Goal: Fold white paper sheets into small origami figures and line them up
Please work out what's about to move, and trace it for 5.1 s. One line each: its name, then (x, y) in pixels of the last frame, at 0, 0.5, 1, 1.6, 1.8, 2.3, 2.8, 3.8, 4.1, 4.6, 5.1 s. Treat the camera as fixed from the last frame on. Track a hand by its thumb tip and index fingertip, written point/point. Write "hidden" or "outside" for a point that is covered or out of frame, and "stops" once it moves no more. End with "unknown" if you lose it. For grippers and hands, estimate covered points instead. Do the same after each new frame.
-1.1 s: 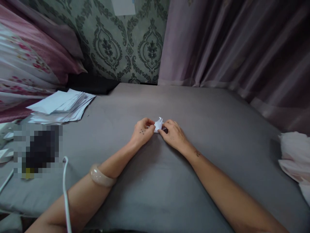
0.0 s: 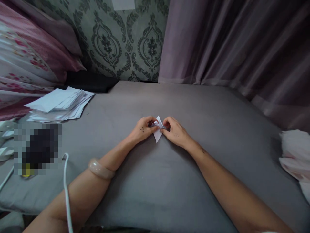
white origami bird: (158, 129) (157, 129) (158, 130) (159, 130) (159, 131) (159, 131) (157, 128) (157, 122) (158, 121) (158, 120) (159, 118)
left hand: (158, 127)/(158, 125) (159, 126)/(160, 126) (160, 127)/(161, 126) (161, 126)/(161, 127) (161, 126)/(160, 128) (161, 126)/(161, 127) (156, 121)/(156, 122) (155, 124)/(155, 123) (159, 125)/(156, 122) (150, 121)/(152, 119) (154, 126)/(160, 125)
right hand: (162, 129)/(163, 126) (160, 126)/(161, 127) (162, 124)/(162, 128) (162, 125)/(163, 128) (163, 124)/(165, 128) (165, 125)/(166, 128) (167, 122)/(168, 125) (161, 124)/(157, 119) (162, 124)/(159, 118) (166, 124)/(162, 123) (163, 127)/(159, 125)

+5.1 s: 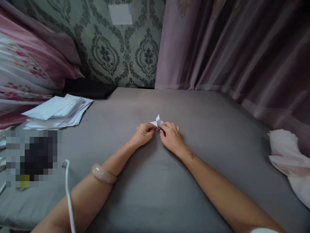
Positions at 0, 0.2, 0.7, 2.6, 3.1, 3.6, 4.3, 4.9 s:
white origami bird: (157, 122) (158, 123) (157, 123) (198, 101) stops
white paper sheet: (46, 108) (46, 108) (46, 108) (46, 108) (46, 108) (46, 108) (43, 107) (146, 117)
left hand: (152, 130)/(158, 129) (149, 129)/(156, 127) (149, 127)/(153, 127) (150, 126)/(153, 128) (123, 116)/(127, 115) (58, 112)/(62, 107) (52, 115)/(51, 114) (126, 102)/(130, 109)

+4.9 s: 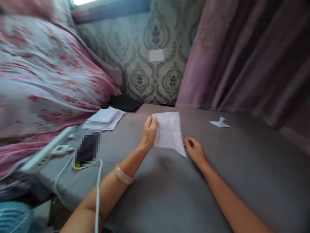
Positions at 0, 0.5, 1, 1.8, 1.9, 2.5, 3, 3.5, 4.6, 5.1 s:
white paper sheet: (169, 132) (175, 152) (180, 154) (182, 151) (183, 151) (179, 152) (177, 147) (176, 150) (177, 150) (179, 149)
left hand: (155, 118)/(156, 124) (166, 137)/(165, 140) (170, 144)/(167, 139) (161, 143)/(167, 141) (161, 145)/(169, 142) (167, 149)/(172, 151) (170, 146)/(164, 152) (168, 146)/(164, 150) (163, 145)/(169, 145) (181, 154)/(182, 150)
right hand: (186, 139)/(184, 142) (198, 141)/(193, 144) (195, 152)/(192, 151) (197, 157)/(192, 150) (197, 158)/(193, 151) (198, 160)/(188, 154) (192, 150)/(195, 157) (191, 150)/(194, 155) (189, 151)/(186, 152) (192, 152)/(191, 152)

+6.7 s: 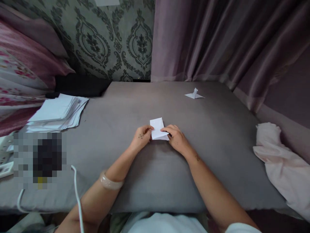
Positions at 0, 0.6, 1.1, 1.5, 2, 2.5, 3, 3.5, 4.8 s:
right hand: (166, 133)/(159, 132) (163, 130)/(165, 135) (162, 130)/(166, 134) (162, 130)/(165, 134) (161, 130)/(165, 134) (162, 130)/(164, 131) (155, 133)/(158, 132) (161, 134)/(161, 130) (164, 135)/(160, 134)

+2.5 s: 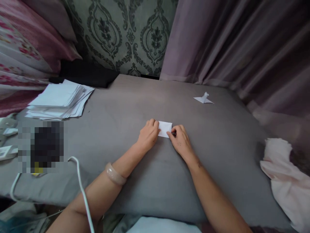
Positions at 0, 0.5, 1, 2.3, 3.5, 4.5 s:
left hand: (159, 129)/(158, 129) (158, 133)/(160, 131) (157, 134)/(161, 133) (154, 136)/(159, 136) (157, 130)/(153, 131) (158, 128)/(152, 131)
right hand: (169, 132)/(170, 133) (161, 134)/(164, 133) (167, 136)/(167, 131) (171, 137)/(166, 136) (169, 132)/(170, 135) (172, 137)/(171, 136)

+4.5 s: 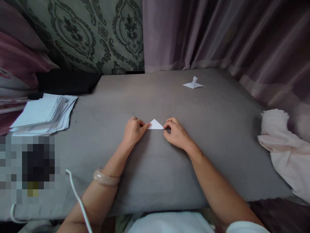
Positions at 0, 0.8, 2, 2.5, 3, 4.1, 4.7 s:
left hand: (149, 124)/(145, 128) (149, 125)/(145, 125) (143, 126)/(143, 127) (142, 130)/(145, 128) (144, 128)/(144, 128) (145, 129)/(144, 130) (149, 126)/(150, 127)
right hand: (165, 130)/(164, 129) (165, 126)/(165, 128) (155, 127)/(153, 129) (154, 128)/(155, 124) (154, 128)/(156, 121) (169, 129)/(166, 124) (163, 123)/(162, 124)

